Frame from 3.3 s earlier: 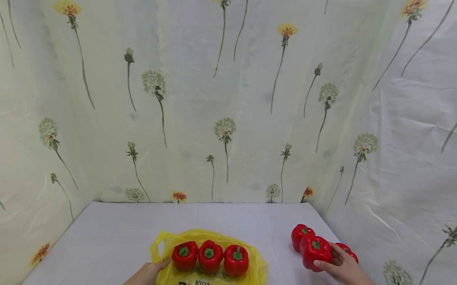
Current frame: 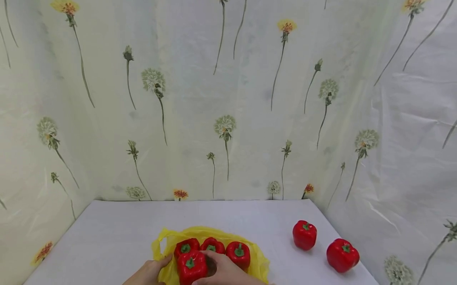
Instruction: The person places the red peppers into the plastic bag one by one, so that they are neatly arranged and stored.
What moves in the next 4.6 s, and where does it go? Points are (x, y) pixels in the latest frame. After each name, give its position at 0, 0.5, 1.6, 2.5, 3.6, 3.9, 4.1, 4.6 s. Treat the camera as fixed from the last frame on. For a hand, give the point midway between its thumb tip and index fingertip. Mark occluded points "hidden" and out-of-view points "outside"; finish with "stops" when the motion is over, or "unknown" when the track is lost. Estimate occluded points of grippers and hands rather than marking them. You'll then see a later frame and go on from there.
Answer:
red bell pepper: (192, 267) (185, 274) stops
right hand: (206, 260) (197, 270) (199, 275) (213, 268) (255, 242) (266, 238) (274, 234) (293, 223)

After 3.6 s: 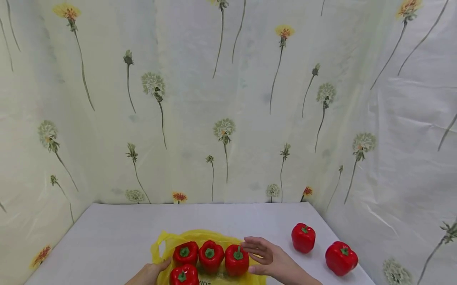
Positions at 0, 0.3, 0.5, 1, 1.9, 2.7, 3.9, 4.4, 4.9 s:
red bell pepper: (303, 238) (303, 238) (303, 238) (303, 238) (303, 238) (303, 238) (300, 235) (275, 223) (275, 223)
right hand: (254, 245) (265, 240) (273, 236) (292, 225) (314, 211) (314, 217) (308, 229) (301, 229) (294, 226)

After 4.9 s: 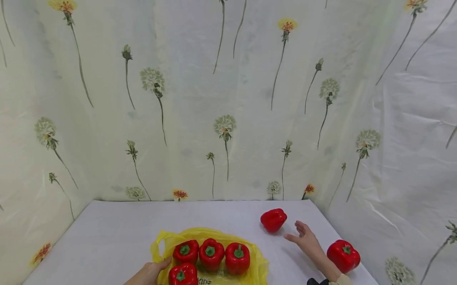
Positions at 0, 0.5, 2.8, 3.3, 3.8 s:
red bell pepper: (273, 220) (273, 220) (289, 226) stops

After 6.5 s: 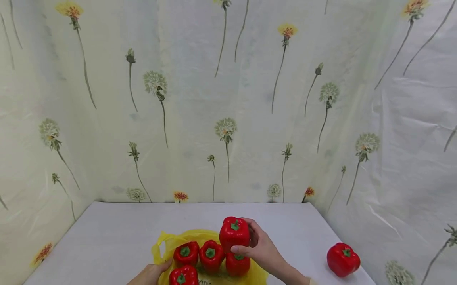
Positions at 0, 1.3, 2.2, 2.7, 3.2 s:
red bell pepper: (234, 234) (213, 279) hidden hidden hidden
right hand: (243, 228) (222, 274) unknown

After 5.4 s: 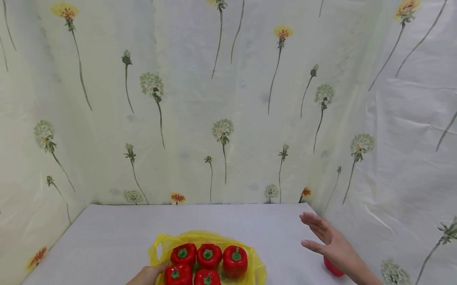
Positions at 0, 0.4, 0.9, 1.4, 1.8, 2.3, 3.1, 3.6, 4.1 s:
red bell pepper: (333, 265) (333, 265) (333, 265) (333, 265) (333, 265) (340, 258) (340, 259) (336, 255) (325, 246)
right hand: (309, 223) (321, 217) (340, 217) (349, 228) (350, 236) (344, 246) (344, 254) (341, 250) (328, 241)

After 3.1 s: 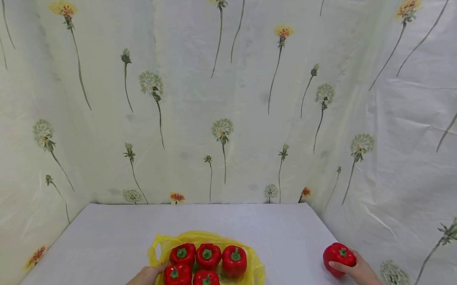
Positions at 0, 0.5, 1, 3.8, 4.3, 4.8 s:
red bell pepper: (339, 260) (336, 255) (324, 247) (240, 276) (237, 279) hidden
right hand: (344, 255) (340, 250) (328, 242) (246, 270) (245, 275) unknown

